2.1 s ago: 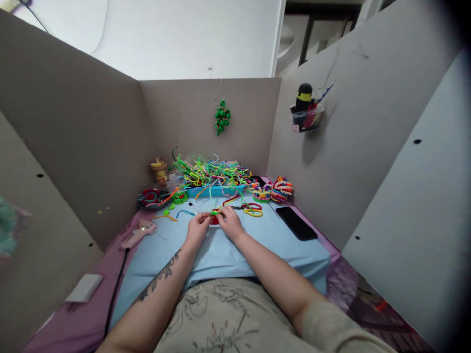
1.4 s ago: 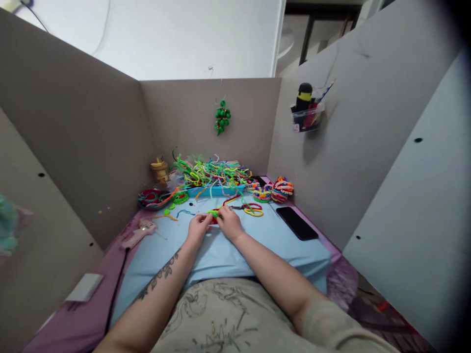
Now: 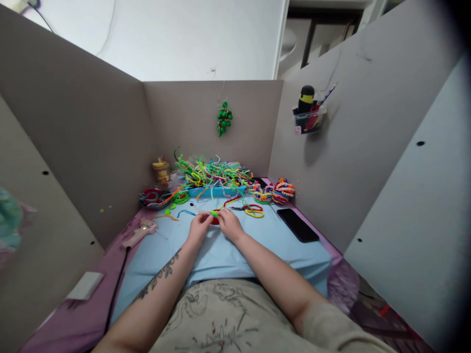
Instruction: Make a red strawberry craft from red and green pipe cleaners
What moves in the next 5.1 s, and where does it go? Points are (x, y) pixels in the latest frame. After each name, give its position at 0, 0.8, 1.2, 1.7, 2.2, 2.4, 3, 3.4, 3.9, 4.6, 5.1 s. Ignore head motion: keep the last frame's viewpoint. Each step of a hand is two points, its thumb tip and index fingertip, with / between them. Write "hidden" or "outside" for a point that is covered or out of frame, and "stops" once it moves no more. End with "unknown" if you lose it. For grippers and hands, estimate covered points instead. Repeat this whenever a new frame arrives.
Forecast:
left hand: (214, 216)/(213, 216) (215, 219)/(213, 213) (213, 219)/(212, 219) (212, 217)/(212, 218) (212, 219)/(212, 217) (212, 219)/(212, 217) (209, 214)/(208, 223) (205, 212)/(206, 218) (206, 211)/(207, 213) (205, 212)/(201, 210) (204, 213)/(200, 212)

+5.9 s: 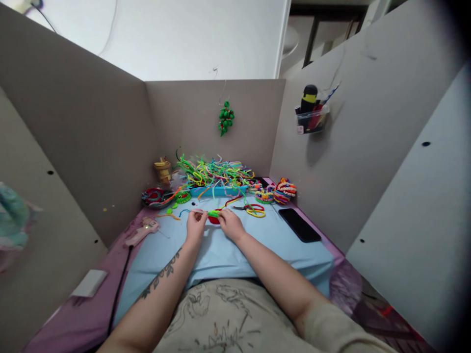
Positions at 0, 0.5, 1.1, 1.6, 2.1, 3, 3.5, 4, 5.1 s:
left hand: (207, 212)/(202, 212) (205, 213)/(200, 213) (209, 213)/(201, 210) (211, 215)/(204, 210) (212, 214)/(203, 212) (210, 212)/(205, 210) (213, 214)/(208, 210) (204, 210)/(200, 208) (212, 216)/(211, 205)
right hand: (220, 217)/(216, 218) (219, 217)/(216, 218) (220, 218)/(217, 216) (219, 216)/(216, 216) (218, 217)/(215, 217) (216, 218)/(214, 213) (218, 218)/(215, 220) (215, 220)/(212, 215) (227, 211)/(223, 211)

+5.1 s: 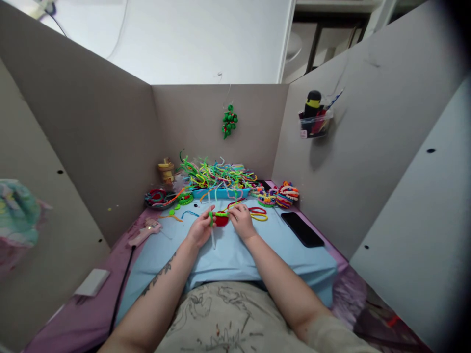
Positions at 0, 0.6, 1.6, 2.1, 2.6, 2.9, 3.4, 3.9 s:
left hand: (215, 217)/(214, 207) (216, 218)/(215, 211) (218, 218)/(219, 216) stops
right hand: (229, 213)/(226, 213) (228, 215)/(223, 213) (224, 218)/(220, 218) stops

